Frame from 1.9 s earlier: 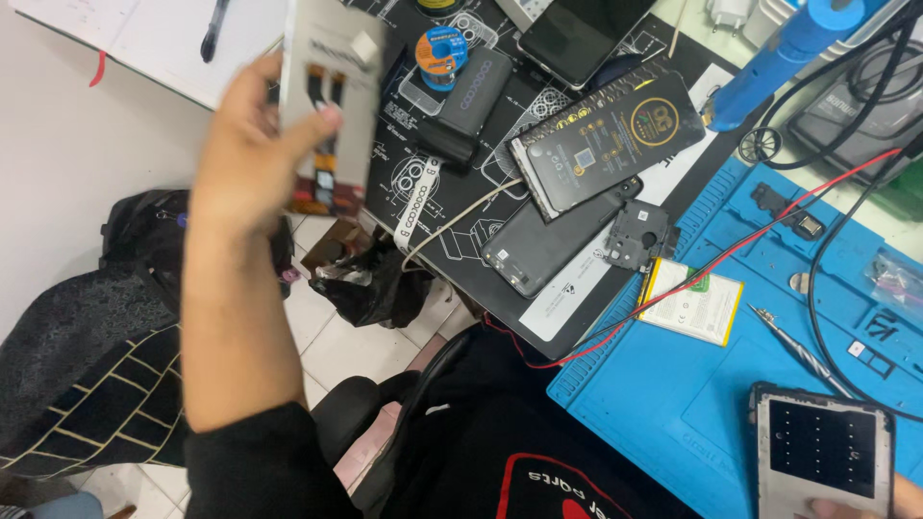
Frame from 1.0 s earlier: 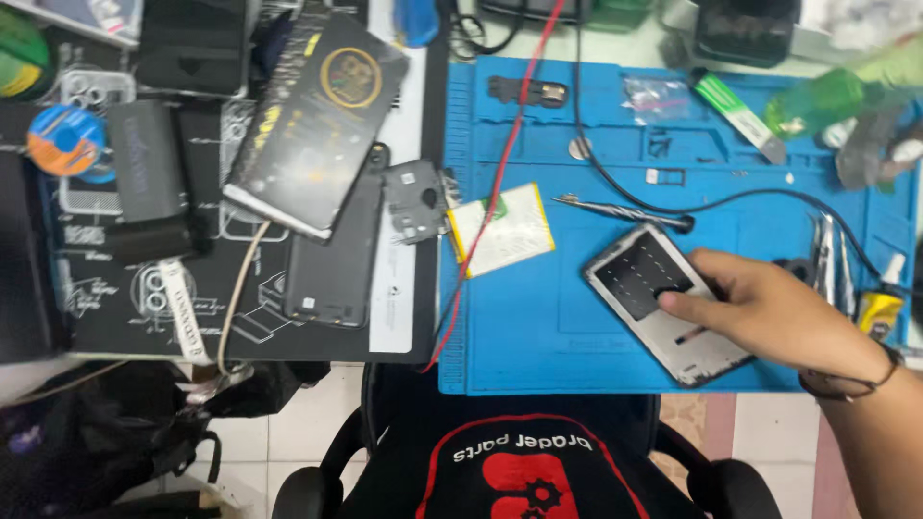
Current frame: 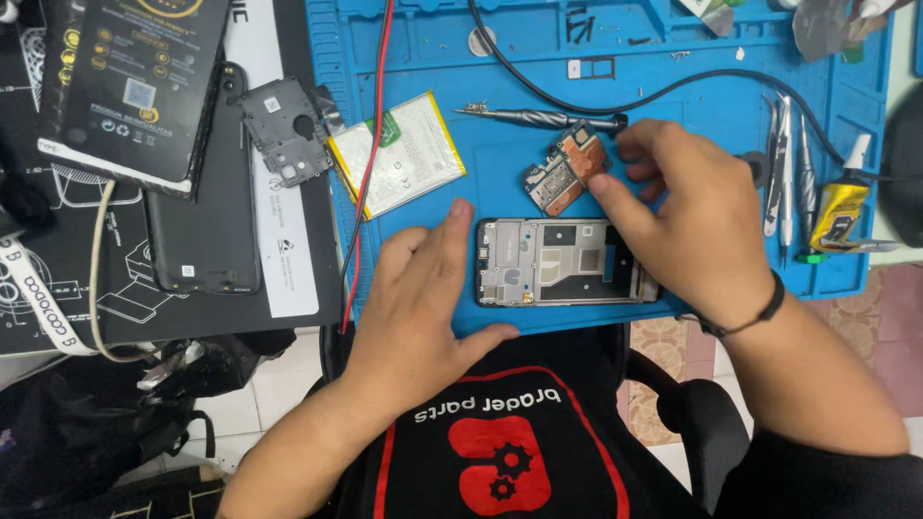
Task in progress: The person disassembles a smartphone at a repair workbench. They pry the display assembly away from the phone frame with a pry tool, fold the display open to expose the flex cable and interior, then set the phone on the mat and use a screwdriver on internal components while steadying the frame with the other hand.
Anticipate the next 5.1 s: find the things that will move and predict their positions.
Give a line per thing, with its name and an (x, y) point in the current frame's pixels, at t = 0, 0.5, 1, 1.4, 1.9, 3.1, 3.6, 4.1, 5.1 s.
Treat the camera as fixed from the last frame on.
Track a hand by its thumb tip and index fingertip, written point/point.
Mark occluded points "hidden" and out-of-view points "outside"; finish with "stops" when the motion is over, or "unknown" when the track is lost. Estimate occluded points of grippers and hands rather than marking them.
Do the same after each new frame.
smartphone frame: (570, 262) (570, 262) (562, 261) (539, 271) (534, 272) (547, 273) (560, 262) (572, 267) (572, 268)
motherboard with copper shield: (565, 169) (559, 201) (503, 269) (498, 272) (495, 272) (501, 276) (501, 272) (508, 270) (510, 267)
left hand: (508, 337)/(457, 204) (503, 327)/(448, 198) (496, 324)/(448, 200) (500, 319)/(451, 201) (493, 323)/(448, 200) (490, 322)/(451, 204) (493, 320)/(454, 202) (522, 335)/(509, 247) (523, 318)/(507, 248)
right hand: (593, 185)/(624, 146) (574, 223)/(588, 201) (509, 327)/(509, 279) (517, 322)/(492, 233) (525, 317)/(499, 248) (524, 300)/(471, 237) (521, 302)/(484, 249) (622, 257)/(612, 215) (584, 265)/(562, 235)

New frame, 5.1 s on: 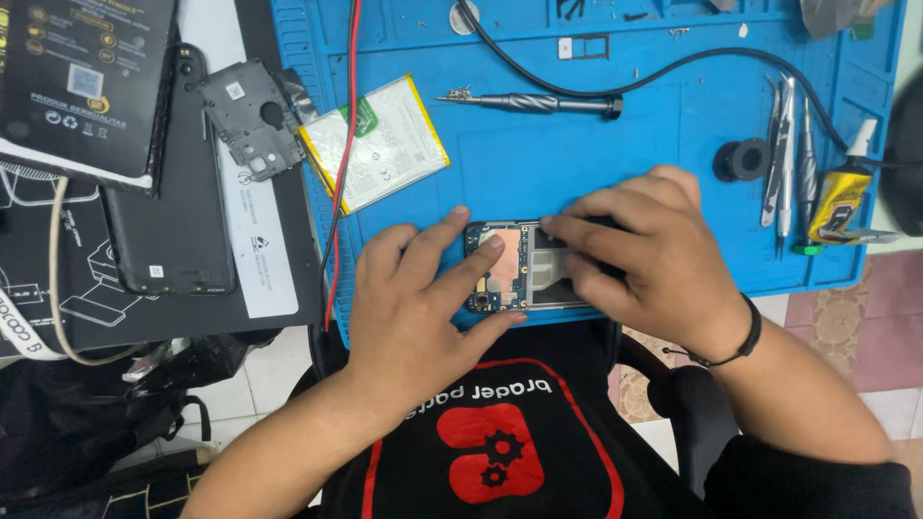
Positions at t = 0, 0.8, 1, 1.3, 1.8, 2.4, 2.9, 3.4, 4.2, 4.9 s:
smartphone frame: (562, 265) (556, 264) (556, 265) (552, 260) (553, 263) (589, 241) (657, 211) (513, 297) (576, 274) (564, 243)
motherboard with copper shield: (498, 267) (492, 267) (491, 267) (491, 264) (493, 267) (551, 219) hidden hidden hidden hidden
left hand: (512, 318)/(495, 247) (509, 323)/(485, 238) (496, 327)/(463, 218) (497, 323)/(456, 208) (497, 324)/(458, 211) (504, 341)/(438, 216) (501, 343)/(433, 222) (495, 314)/(471, 211) (500, 297)/(415, 177) (492, 332)/(392, 201)
right hand: (575, 263)/(552, 233) (552, 275)/(543, 214) (535, 334)/(519, 249) (517, 344)/(494, 257) (530, 331)/(498, 255) (601, 319)/(567, 207) (761, 215)/(609, 165) (555, 321)/(495, 298) (554, 266)/(528, 258) (559, 254)/(542, 226)

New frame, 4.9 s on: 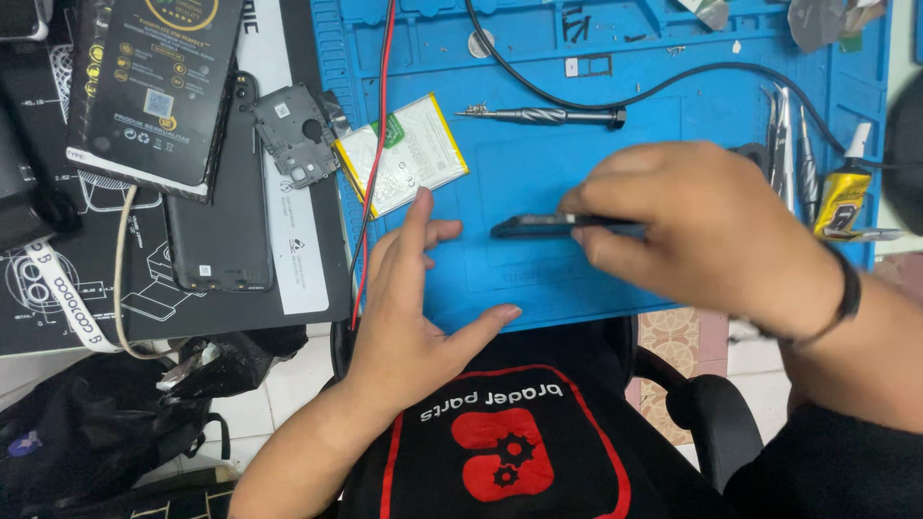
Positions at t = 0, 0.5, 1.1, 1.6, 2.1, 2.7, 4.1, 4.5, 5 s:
smartphone frame: (577, 226) (582, 212) stops
silver precision screwdriver: (544, 115) (544, 115) (544, 115) (544, 115) (528, 102) (560, 193) (611, 256) (612, 257) (625, 273)
left hand: (510, 317)/(418, 191) (524, 324)/(492, 224) (524, 309)/(472, 197) (518, 304)/(464, 193) (483, 274)/(463, 242) (484, 206)/(482, 182) (495, 283)/(442, 253) (495, 284)/(434, 257) (510, 292)/(471, 266)
right hand: (573, 237)/(556, 211) (549, 273)/(539, 229) (554, 285)/(552, 204) (540, 292)/(531, 219) (554, 120)/(549, 95) (575, 219)/(573, 181) (627, 270)/(637, 239) (627, 264)/(639, 236) (653, 286)/(653, 255)

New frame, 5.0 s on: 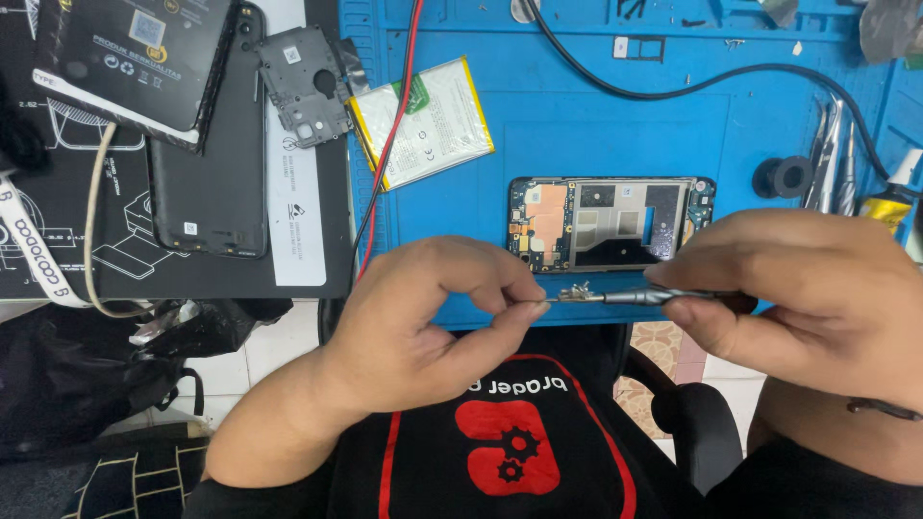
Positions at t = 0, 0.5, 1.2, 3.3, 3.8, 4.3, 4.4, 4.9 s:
smartphone frame: (610, 225) (609, 227) (584, 229) (582, 229) (582, 229) (581, 231) (582, 240) (619, 275)
motherboard with copper shield: (541, 223) (541, 223) (541, 223) (541, 223) (541, 223) (518, 228) (515, 234) hidden
silver precision screwdriver: (649, 297) (653, 256) (575, 245) (636, 199) (519, 111) (540, 121) stops
left hand: (531, 311)/(496, 283) (556, 333)/(549, 155) (567, 325)/(519, 122) unknown
right hand: (677, 316)/(682, 282) (692, 278)/(680, 244) (618, 282)/(609, 253) (617, 221)/(611, 190) (571, 136)/(566, 111) (600, 291)/(590, 179) (605, 302)/(590, 191) (638, 264)/(587, 269)

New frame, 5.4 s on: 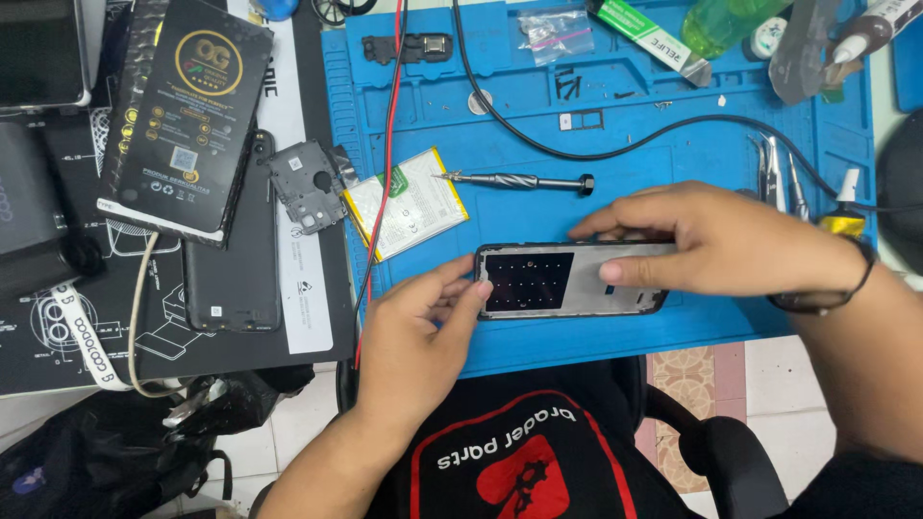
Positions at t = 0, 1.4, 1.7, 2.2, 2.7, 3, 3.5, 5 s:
silver craft knife pry tool: hidden (778, 198) (774, 203) (830, 319) (821, 341) (743, 362) (575, 408) (670, 318)
left hand: (485, 293)/(472, 260) (486, 344)/(457, 265) (492, 341)/(458, 254) (480, 340)/(441, 243) (473, 336)/(433, 244) (460, 322)/(427, 270) (555, 356)/(501, 261) (122, 503)/(82, 510)
right hand: (606, 282)/(576, 236) (790, 249)/(794, 243) (786, 258)/(799, 243) (827, 324)/(829, 288) (849, 325)/(869, 327) (763, 331)/(770, 327) (557, 387)/(573, 382) (625, 266)/(654, 229)

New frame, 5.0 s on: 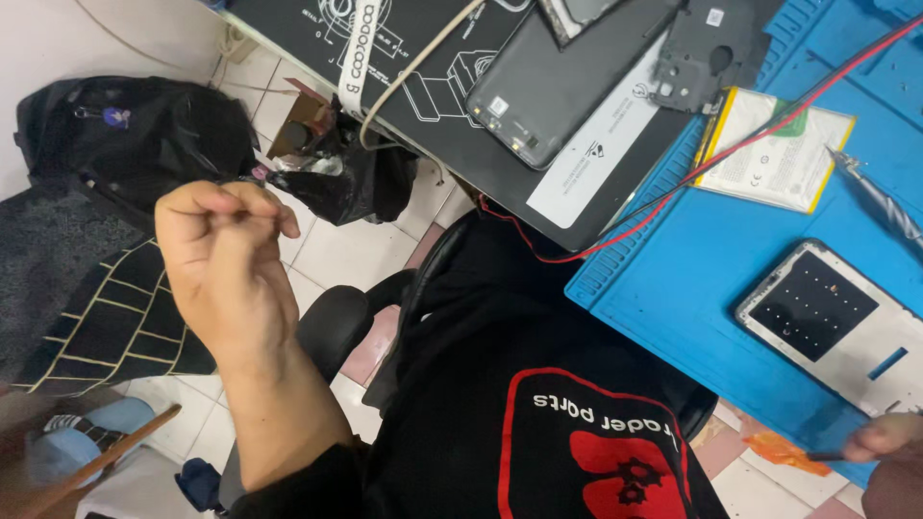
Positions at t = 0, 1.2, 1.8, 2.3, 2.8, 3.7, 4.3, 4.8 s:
smartphone frame: (844, 334) (902, 354) (906, 351) (894, 354) (903, 353) stops
silver craft knife pry tool: (844, 456) (865, 326) (877, 379) (874, 375) (897, 384) (866, 384) (864, 382) (887, 389)
left hand: (272, 225)/(244, 206) (743, 383)/(879, 214) (748, 377)/(883, 198) (747, 375)/(885, 200) (746, 378)/(887, 205) (754, 377)/(882, 211) stops
right hand: (856, 380)/(909, 369) (850, 313)/(877, 314) (823, 293)/(838, 321) (819, 293)/(839, 324) (805, 301)/(838, 336) (798, 307)/(818, 346) (810, 297)/(827, 334) (794, 309)/(822, 342)

